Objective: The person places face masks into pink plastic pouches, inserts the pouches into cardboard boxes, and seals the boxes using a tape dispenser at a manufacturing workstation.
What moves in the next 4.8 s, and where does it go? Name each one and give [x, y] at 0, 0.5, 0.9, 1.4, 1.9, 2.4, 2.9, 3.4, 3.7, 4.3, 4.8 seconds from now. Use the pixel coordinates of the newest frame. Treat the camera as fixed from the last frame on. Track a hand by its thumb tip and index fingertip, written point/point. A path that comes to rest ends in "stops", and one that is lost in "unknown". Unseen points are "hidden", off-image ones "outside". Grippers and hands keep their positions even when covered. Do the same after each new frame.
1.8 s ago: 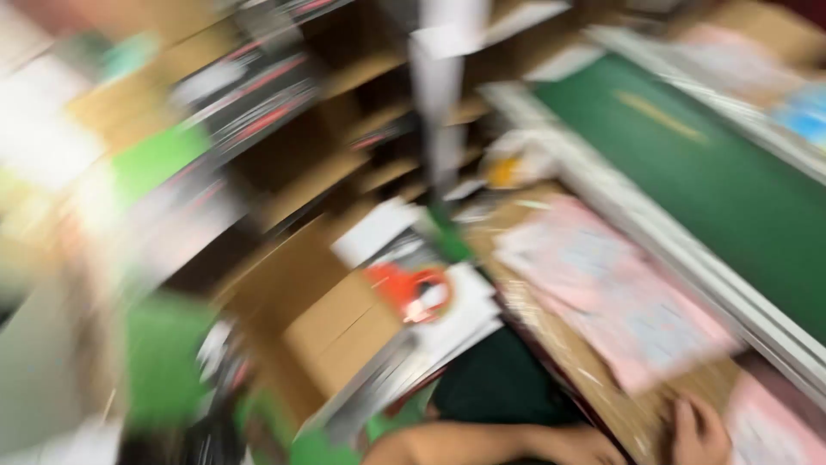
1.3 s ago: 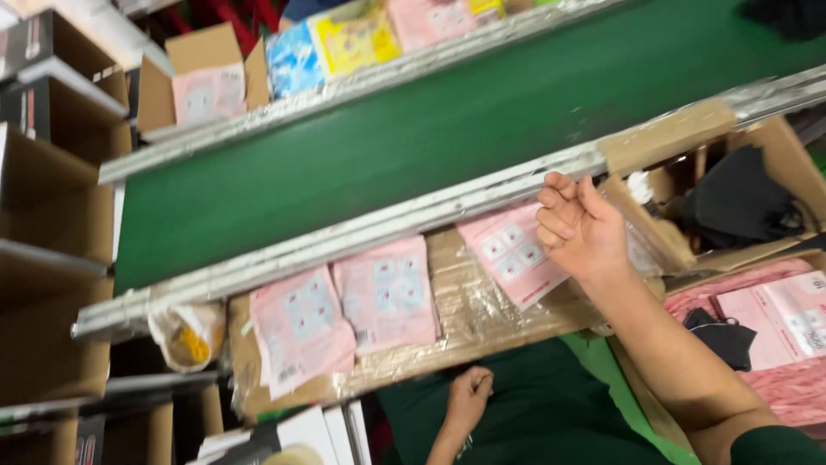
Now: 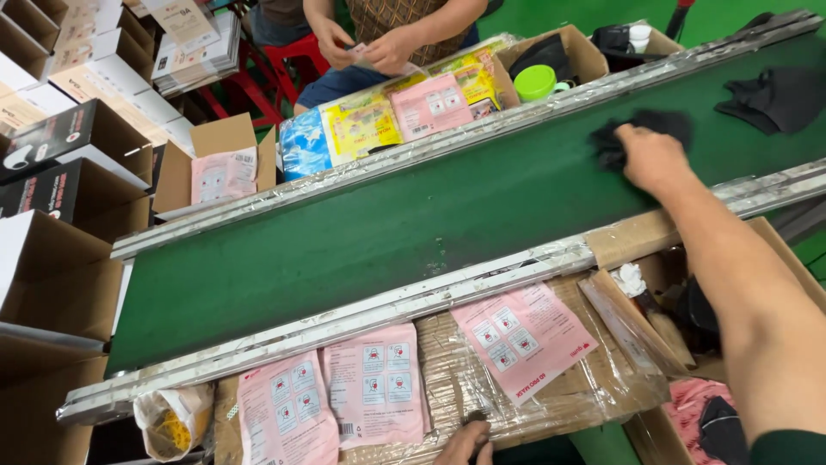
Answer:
stack of black face masks: [641, 138] [508, 376] [487, 392] [451, 401] [502, 405] [625, 326] [554, 388] outside hidden hidden hidden
pink plastic pouch: [523, 340] [523, 340] [523, 340] [523, 340] [523, 340] [540, 321] [535, 338] [510, 344] [508, 348] [468, 344] [479, 432]
left hand: [489, 443]/[484, 423] [507, 415]/[521, 397] [489, 418]/[483, 388] [497, 421]/[470, 379] [513, 384]/[515, 362] [560, 372]/[552, 359] [532, 363]/[526, 374] [502, 426]/[480, 394] [510, 416]/[494, 387] [518, 439]/[507, 406] [434, 448]/[428, 439]
right hand: [630, 160]/[621, 133] [532, 373]/[518, 351] [515, 428]/[494, 339] [510, 414]/[497, 376] [580, 387]/[551, 353] [711, 314]/[695, 300] [606, 354]/[608, 336] [549, 346]/[550, 304] [533, 393]/[525, 342] [491, 398]/[475, 361] [518, 404]/[513, 385]

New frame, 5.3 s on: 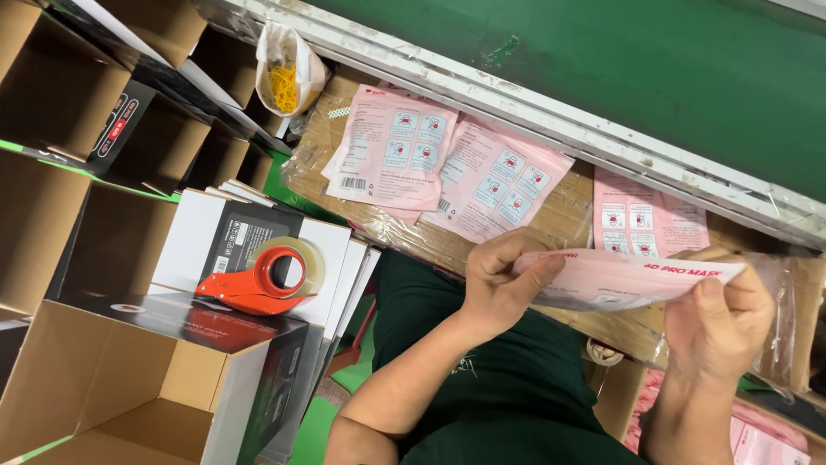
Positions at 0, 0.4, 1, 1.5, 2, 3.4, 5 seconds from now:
pink plastic pouch: [626, 279] [635, 297] [401, 128] [432, 141] outside hidden hidden
stack of filled pink pouches: [391, 151] [391, 151] [395, 143] [428, 160] outside hidden hidden
stack of filled pink pouches: [498, 183] [498, 183] [498, 183] [510, 167] [445, 171] outside hidden
left hand: [557, 265]/[554, 269] [576, 289]/[569, 294] [377, 140]/[371, 126] [396, 156]/[387, 142] outside outside [434, 296]/[429, 275]
right hand: [709, 284]/[698, 277] [683, 307]/[684, 299] [570, 216]/[563, 196] [498, 190]/[510, 152] [479, 176]/[467, 162] [381, 309]/[352, 278] [768, 111]/outside

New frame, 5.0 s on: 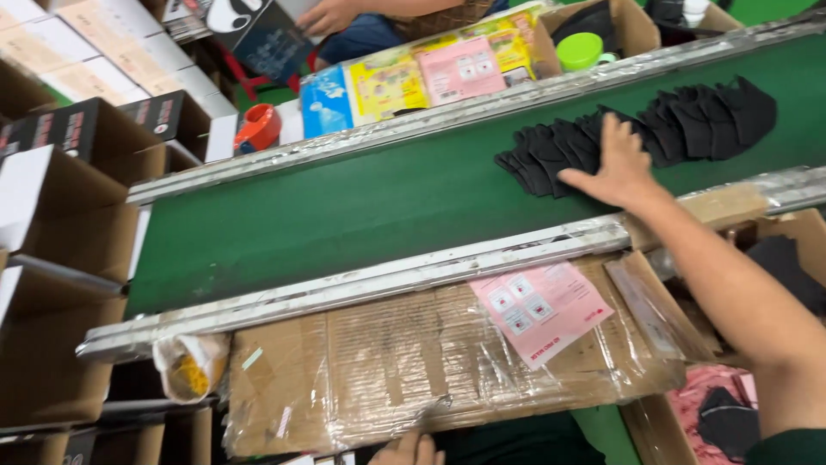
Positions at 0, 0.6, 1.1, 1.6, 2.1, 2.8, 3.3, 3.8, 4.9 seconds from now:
stack of black face masks: [561, 155] [510, 155] [472, 354] [465, 370] [447, 374] [552, 360] [683, 362] [601, 389] [522, 428]
pink plastic pouch: [539, 311] [539, 311] [539, 311] [539, 311] [539, 311] [539, 311] [547, 318] [553, 331] [485, 325]
left hand: [440, 457]/[425, 438] [458, 407]/[450, 392] [449, 391]/[447, 360] [465, 377]/[434, 353] [438, 386]/[404, 372] [476, 357]/[481, 341] [563, 366]/[561, 355] [545, 368]/[540, 374] [487, 388]/[469, 359]
right hand: [565, 178]/[616, 113] [522, 175]/[500, 150] [512, 359]/[510, 323] [480, 383]/[465, 331] [463, 377]/[450, 357] [574, 346]/[550, 315] [697, 345]/[711, 321] [607, 360]/[606, 344] [547, 414]/[541, 395]

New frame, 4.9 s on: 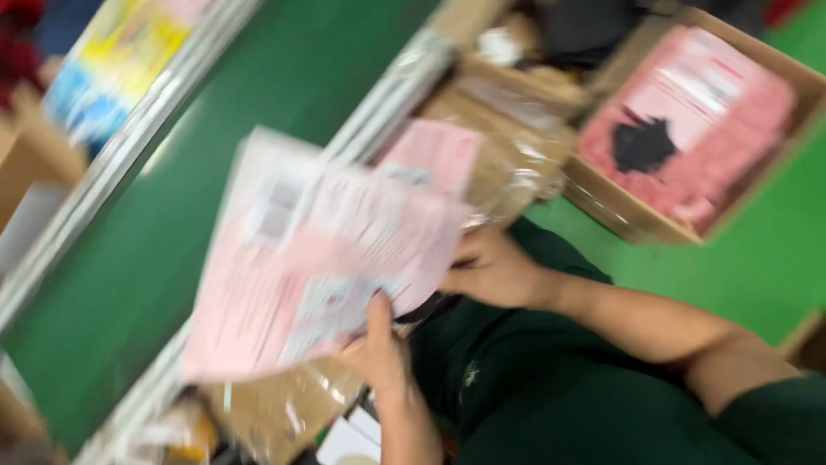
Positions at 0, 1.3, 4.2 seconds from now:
pink plastic pouch: [323, 258] [528, 220] [291, 397]
bundle of empty pink pouches: [684, 90] [684, 90] [561, 198]
left hand: [385, 295]/[360, 283] [441, 240]/[444, 235] [470, 430]/[431, 403]
right hand: [434, 282]/[421, 270] [583, 182]/[578, 182] [677, 243]/[661, 215]

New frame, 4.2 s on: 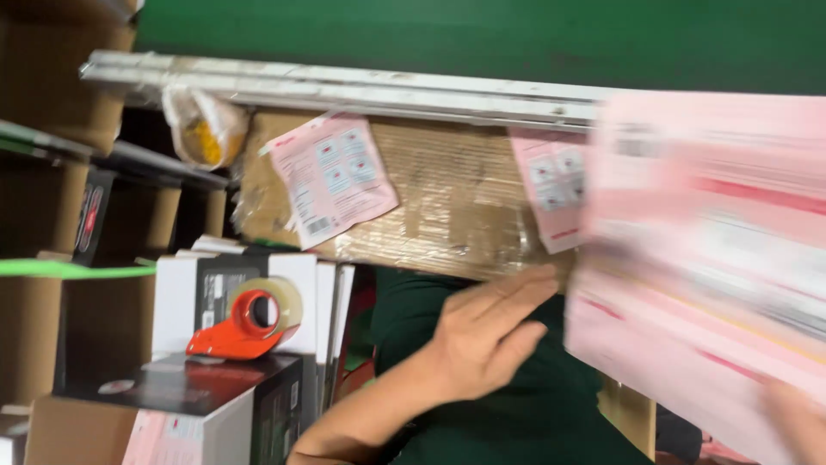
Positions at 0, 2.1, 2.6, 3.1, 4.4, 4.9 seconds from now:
bundle of empty pink pouches: [703, 265] [592, 210] [569, 213] [544, 220] [579, 200] [579, 200]
stack of black face masks: hidden outside hidden hidden outside [677, 20]
left hand: [542, 327]/[544, 282] [549, 198]/[522, 159] [572, 249]/[555, 198] [278, 181]/[265, 160] [551, 289]/[566, 247] [536, 241]/[537, 209]

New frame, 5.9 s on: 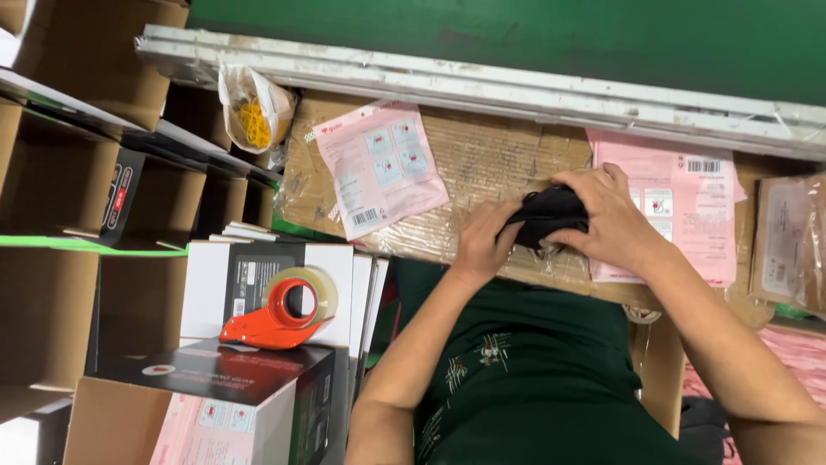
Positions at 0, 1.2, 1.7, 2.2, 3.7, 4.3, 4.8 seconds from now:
stack of black face masks: [549, 216] [528, 206] outside hidden hidden hidden hidden
pink plastic pouch: [666, 211] [666, 211] [666, 211] [656, 208] [618, 139] [609, 160] [573, 211]
left hand: [522, 227]/[518, 201] [521, 227]/[509, 194] [601, 225]/[614, 210] [628, 281]/[626, 266] [611, 241]/[604, 182] [591, 243]/[597, 235] [518, 233]/[524, 215]
right hand: [550, 241]/[552, 182] [525, 231]/[533, 194] [765, 212]/[773, 137] unknown

